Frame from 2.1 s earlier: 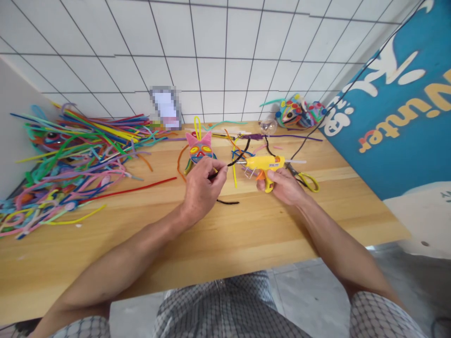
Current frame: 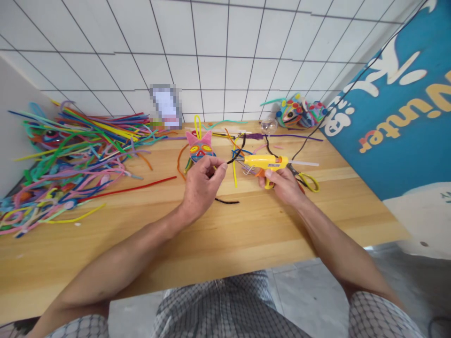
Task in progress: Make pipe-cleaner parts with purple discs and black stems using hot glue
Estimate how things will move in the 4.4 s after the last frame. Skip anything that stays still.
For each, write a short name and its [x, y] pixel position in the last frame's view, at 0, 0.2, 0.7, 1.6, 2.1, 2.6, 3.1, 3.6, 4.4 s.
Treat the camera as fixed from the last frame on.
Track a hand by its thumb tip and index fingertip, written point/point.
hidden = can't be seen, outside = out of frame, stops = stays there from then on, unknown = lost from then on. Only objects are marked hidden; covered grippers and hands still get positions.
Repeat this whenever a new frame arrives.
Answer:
yellow hot glue gun: [266, 161] [267, 161] [270, 162] [263, 164] [267, 161] [270, 159] [304, 139] [311, 144] [319, 150]
long black pipe cleaner: [228, 162] [228, 161] [229, 161] [230, 164] [231, 171] [229, 169] [228, 168] [234, 171] [236, 171]
left hand: [225, 166]/[223, 169] [223, 165]/[222, 168] [223, 166]/[223, 169] [231, 166]/[226, 173] [237, 170]/[227, 176] [236, 169]/[227, 175] [234, 167]/[227, 172] [233, 172]/[234, 177] [241, 172]/[235, 182]
right hand: [263, 171]/[262, 181] [264, 170]/[264, 180] [264, 171]/[264, 179] [261, 172]/[260, 180] [264, 169]/[262, 178] [263, 169]/[261, 173] [296, 146]/[291, 152] unknown

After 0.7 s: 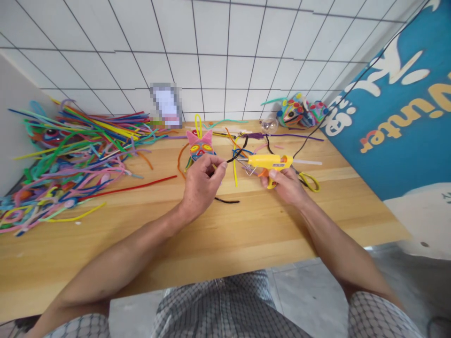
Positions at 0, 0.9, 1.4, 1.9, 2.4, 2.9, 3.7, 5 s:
yellow hot glue gun: [271, 161] [264, 164] [267, 160] [270, 159] [305, 138] [312, 144] [320, 150] [320, 150]
long black pipe cleaner: [229, 161] [231, 163] [231, 170] [230, 169] [228, 167] [234, 170] [237, 170] [243, 176]
left hand: [223, 165]/[223, 168] [232, 165]/[226, 172] [237, 169]/[228, 175] [236, 168]/[227, 174] [234, 166]/[227, 172] [234, 172]/[234, 176] [242, 171]/[236, 181] [238, 182]/[240, 186]
right hand: [264, 170]/[264, 178] [262, 171]/[260, 179] [264, 168]/[262, 178] [264, 168]/[261, 172] [297, 145]/[292, 152] unknown

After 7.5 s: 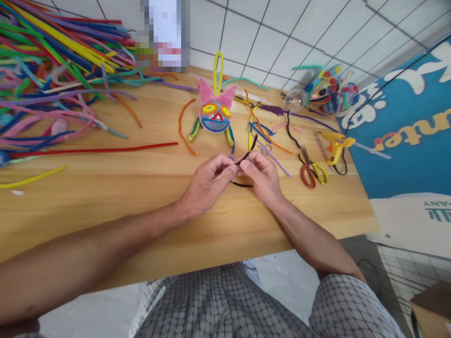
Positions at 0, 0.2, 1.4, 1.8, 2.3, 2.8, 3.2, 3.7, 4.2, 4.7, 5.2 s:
yellow hot glue gun: [338, 142] [338, 142] [338, 142] [338, 142] [338, 142] [338, 142] [338, 142] [343, 143] [334, 126] [266, 168] [267, 167]
long black pipe cleaner: [237, 163] [235, 162] [234, 160] [236, 162] [236, 164] [236, 165] [236, 165] [239, 165] [230, 156] stops
left hand: [236, 167]/[233, 175] [235, 165]/[231, 174] [235, 164]/[231, 174] [238, 168]/[232, 175] [239, 168]/[232, 174] [239, 168]/[232, 175] [239, 170]/[234, 172] [239, 168]/[235, 171] [233, 162]/[228, 166] stops
right hand: [242, 162]/[241, 166] [243, 164]/[238, 159] [249, 153]/[249, 161] [261, 147]/[260, 161] [261, 150]/[262, 157] [268, 139]/[268, 162] [320, 146]/[322, 147] [328, 150]/[335, 151] [311, 139]/[316, 129] [265, 168]/[261, 161] [267, 168]/[261, 161]

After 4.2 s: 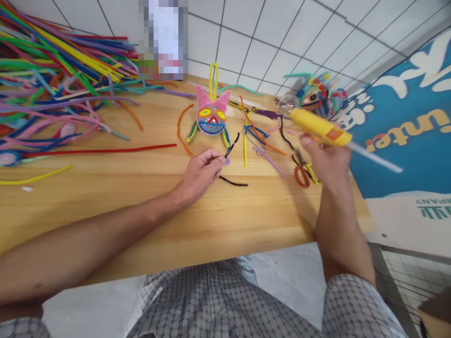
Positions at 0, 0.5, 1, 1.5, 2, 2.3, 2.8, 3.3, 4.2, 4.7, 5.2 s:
yellow hot glue gun: [321, 128] [258, 167] [259, 166] [260, 166] [259, 164] [259, 165] [257, 171] [259, 165] [263, 167] [264, 164] [260, 169]
right hand: [301, 140]/[306, 131] [259, 168]/[255, 161] [260, 167]/[255, 161] [260, 168]/[255, 160] [262, 168]/[255, 160] [262, 168]/[255, 159] [258, 171]/[255, 162] [261, 167]/[256, 158] [261, 168]/[258, 159] [262, 167]/[259, 158] [259, 171]/[256, 162]

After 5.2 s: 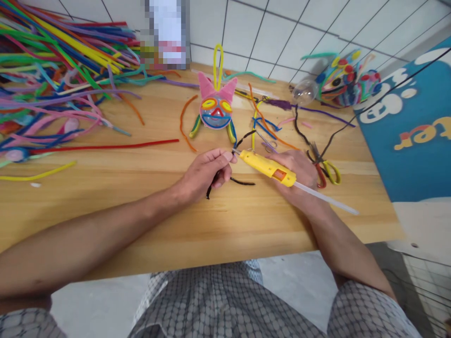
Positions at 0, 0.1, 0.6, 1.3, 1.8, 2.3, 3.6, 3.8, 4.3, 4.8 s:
yellow hot glue gun: [268, 168] [271, 165] [270, 166] [271, 164] hidden hidden hidden [353, 109] [316, 147] [316, 148]
long black pipe cleaner: [233, 152] [233, 152] [233, 152] [233, 153] [228, 159] [229, 161] [243, 194] [250, 153] [243, 164] [253, 156]
left hand: [236, 153]/[234, 162] [235, 153]/[234, 163] [235, 152]/[234, 163] [238, 157]/[229, 164] [235, 153]/[231, 157] [232, 158]/[230, 165] [258, 190]/[257, 199] [269, 145]/[267, 153] [271, 127]/[264, 135] [276, 127]/[261, 130]

